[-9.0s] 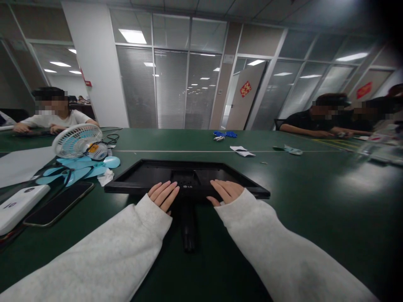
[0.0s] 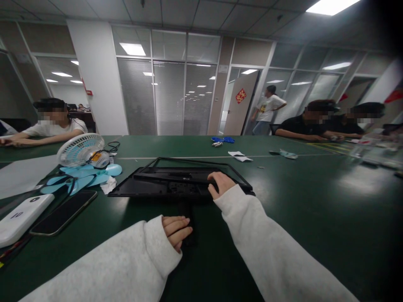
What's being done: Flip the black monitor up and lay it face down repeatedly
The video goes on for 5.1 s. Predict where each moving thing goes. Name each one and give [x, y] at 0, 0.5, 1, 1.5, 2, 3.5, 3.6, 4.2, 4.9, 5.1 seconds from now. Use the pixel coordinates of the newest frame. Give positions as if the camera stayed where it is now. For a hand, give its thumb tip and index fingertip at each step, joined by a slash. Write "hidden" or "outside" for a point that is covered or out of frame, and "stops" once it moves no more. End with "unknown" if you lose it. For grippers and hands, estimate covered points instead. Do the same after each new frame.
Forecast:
black LG monitor bezel frame: [191, 171] [193, 171] [189, 168] [185, 172] [185, 176] stops
left hand: [182, 239]/[191, 228] [183, 236]/[193, 226] [164, 203]/[169, 184] [166, 202]/[163, 183] [166, 203]/[165, 184] [167, 205]/[168, 186] stops
right hand: [211, 185]/[209, 180] [209, 184]/[215, 181] [211, 181]/[217, 179] [213, 183]/[219, 180] [214, 183]/[219, 181] [211, 184]/[217, 182] [211, 184]/[216, 182] [210, 184]/[216, 182] stops

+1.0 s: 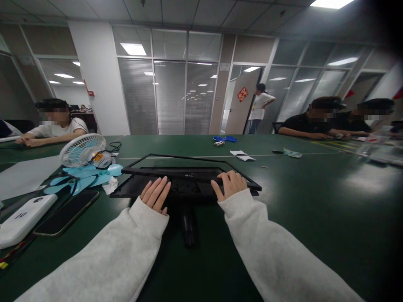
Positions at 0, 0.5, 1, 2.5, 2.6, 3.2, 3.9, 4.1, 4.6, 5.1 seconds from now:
black LG monitor bezel frame: [190, 169] [186, 173] [186, 176] stops

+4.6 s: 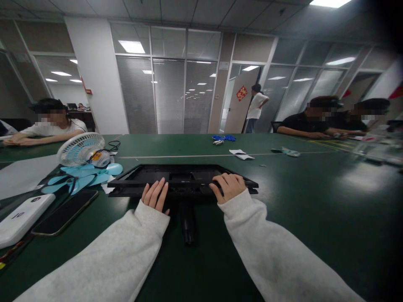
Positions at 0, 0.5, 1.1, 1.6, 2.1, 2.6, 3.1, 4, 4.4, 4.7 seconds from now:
left hand: [170, 206]/[167, 185] [169, 205]/[168, 186] [168, 204]/[168, 187] [168, 204]/[169, 188] [168, 204]/[169, 189] [170, 207]/[173, 189] stops
right hand: [211, 184]/[214, 182] [210, 185]/[214, 183] [210, 186]/[214, 184] [210, 187]/[214, 186] [209, 187]/[214, 185] [195, 201]/[192, 182] [194, 204]/[189, 184] stops

